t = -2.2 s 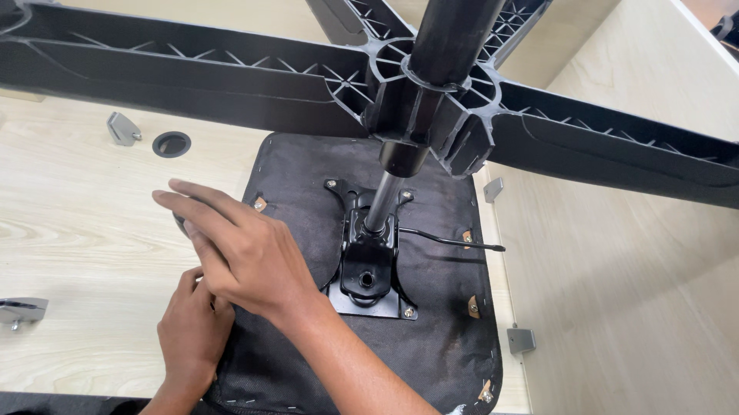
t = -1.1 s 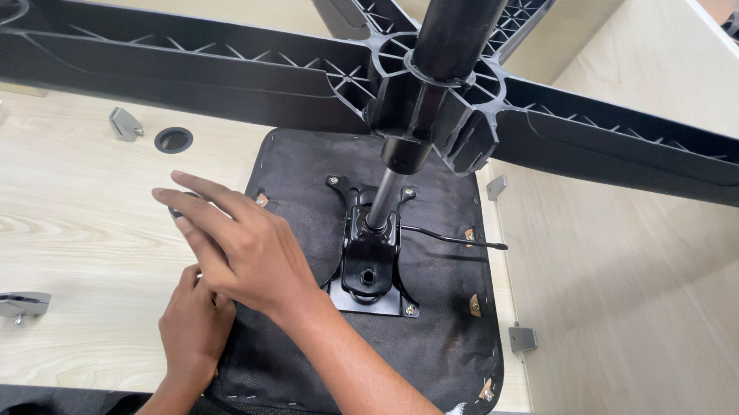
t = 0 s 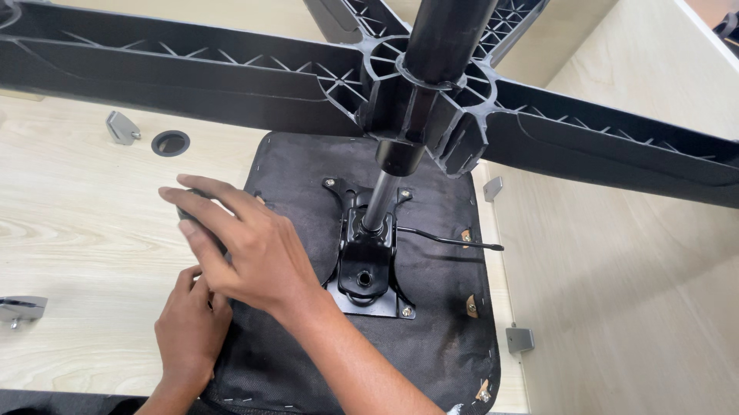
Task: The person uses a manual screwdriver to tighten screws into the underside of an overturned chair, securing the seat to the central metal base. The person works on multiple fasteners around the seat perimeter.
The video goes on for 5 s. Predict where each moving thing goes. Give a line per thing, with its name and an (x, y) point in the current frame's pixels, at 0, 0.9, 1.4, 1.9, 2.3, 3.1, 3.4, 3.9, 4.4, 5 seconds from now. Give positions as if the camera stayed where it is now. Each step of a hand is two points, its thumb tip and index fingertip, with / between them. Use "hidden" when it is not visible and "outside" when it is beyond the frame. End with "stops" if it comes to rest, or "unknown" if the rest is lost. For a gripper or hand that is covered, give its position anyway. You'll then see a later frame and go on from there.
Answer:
right hand: (175, 221)/(165, 197) (172, 230)/(160, 202) (169, 236)/(174, 204) (170, 225)/(164, 206) (170, 226)/(162, 203) (166, 224)/(165, 206) (169, 229)/(167, 207) (187, 233)/(163, 208) (170, 242)/(163, 210) (169, 227)/(161, 204)

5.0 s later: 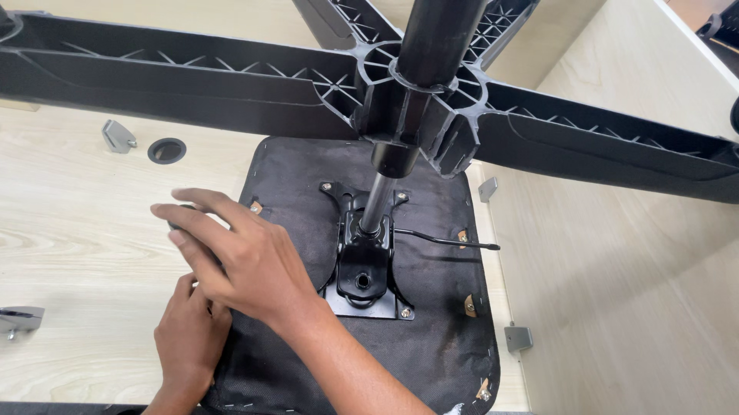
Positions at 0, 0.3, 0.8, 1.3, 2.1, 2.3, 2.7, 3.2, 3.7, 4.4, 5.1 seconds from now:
right hand: (167, 236)/(159, 214) (170, 243)/(174, 214) (171, 234)/(165, 216) (173, 244)/(168, 216) (178, 241)/(172, 216) (197, 235)/(170, 207) (199, 239)/(173, 212) (179, 244)/(177, 217) (184, 234)/(178, 211) stops

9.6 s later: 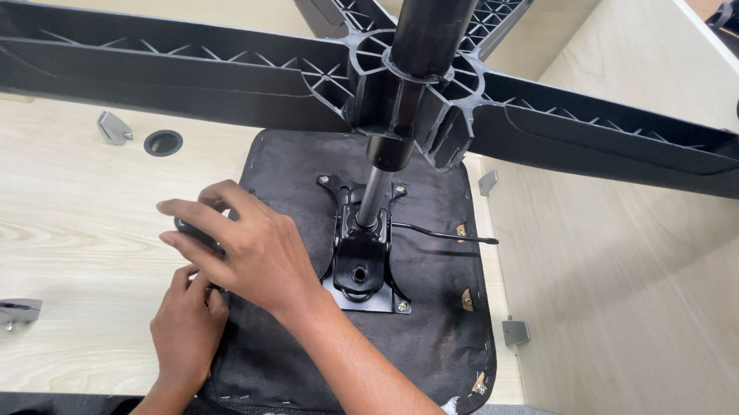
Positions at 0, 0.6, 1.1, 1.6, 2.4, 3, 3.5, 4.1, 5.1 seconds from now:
right hand: (172, 241)/(171, 212) (183, 224)/(164, 201) (173, 245)/(170, 218) (180, 230)/(168, 197) (175, 227)/(169, 206) (172, 243)/(172, 211) (174, 238)/(164, 211) (170, 241)/(173, 208) (177, 227)/(176, 210)

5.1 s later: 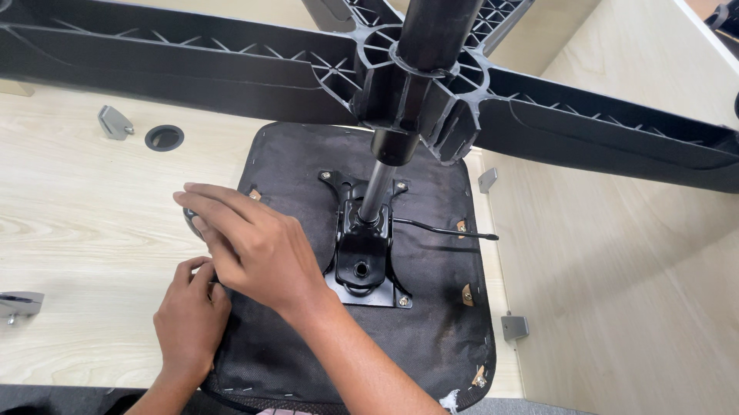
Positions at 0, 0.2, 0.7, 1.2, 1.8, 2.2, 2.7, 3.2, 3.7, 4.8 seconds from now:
right hand: (183, 218)/(183, 201) (185, 234)/(186, 209) (184, 220)/(180, 202) (185, 233)/(181, 203) (179, 221)/(172, 203) (181, 222)/(163, 197) (179, 235)/(185, 208) (199, 235)/(170, 202) (176, 230)/(184, 205) (194, 232)/(174, 201)

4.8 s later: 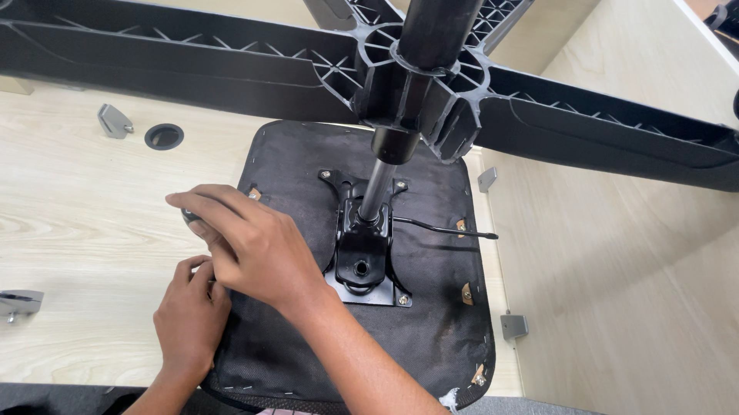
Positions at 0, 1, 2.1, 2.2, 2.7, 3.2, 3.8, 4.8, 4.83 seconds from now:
black-handled screwdriver: (206, 231) (211, 223) (210, 225) (225, 221) (294, 196) (297, 198) (286, 204) (233, 259) (228, 262)
small silver screw: hidden hidden hidden hidden (299, 302) (291, 307) (222, 319) (202, 371) (201, 369)
left hand: (217, 280)/(216, 268) (229, 273)/(219, 269) (214, 275)/(214, 265) (219, 276)/(218, 267) (298, 294)/(276, 287) (290, 297)/(287, 292) (222, 329)/(224, 305) (206, 373)/(199, 362) (204, 373)/(198, 362)
right hand: (194, 230)/(174, 199) (179, 229)/(192, 195) (185, 232)/(190, 196) (203, 220)/(208, 181) (274, 181)/(279, 155) (278, 184)/(283, 161) (264, 193)/(272, 170) (204, 256)/(208, 230) (199, 259)/(203, 232)

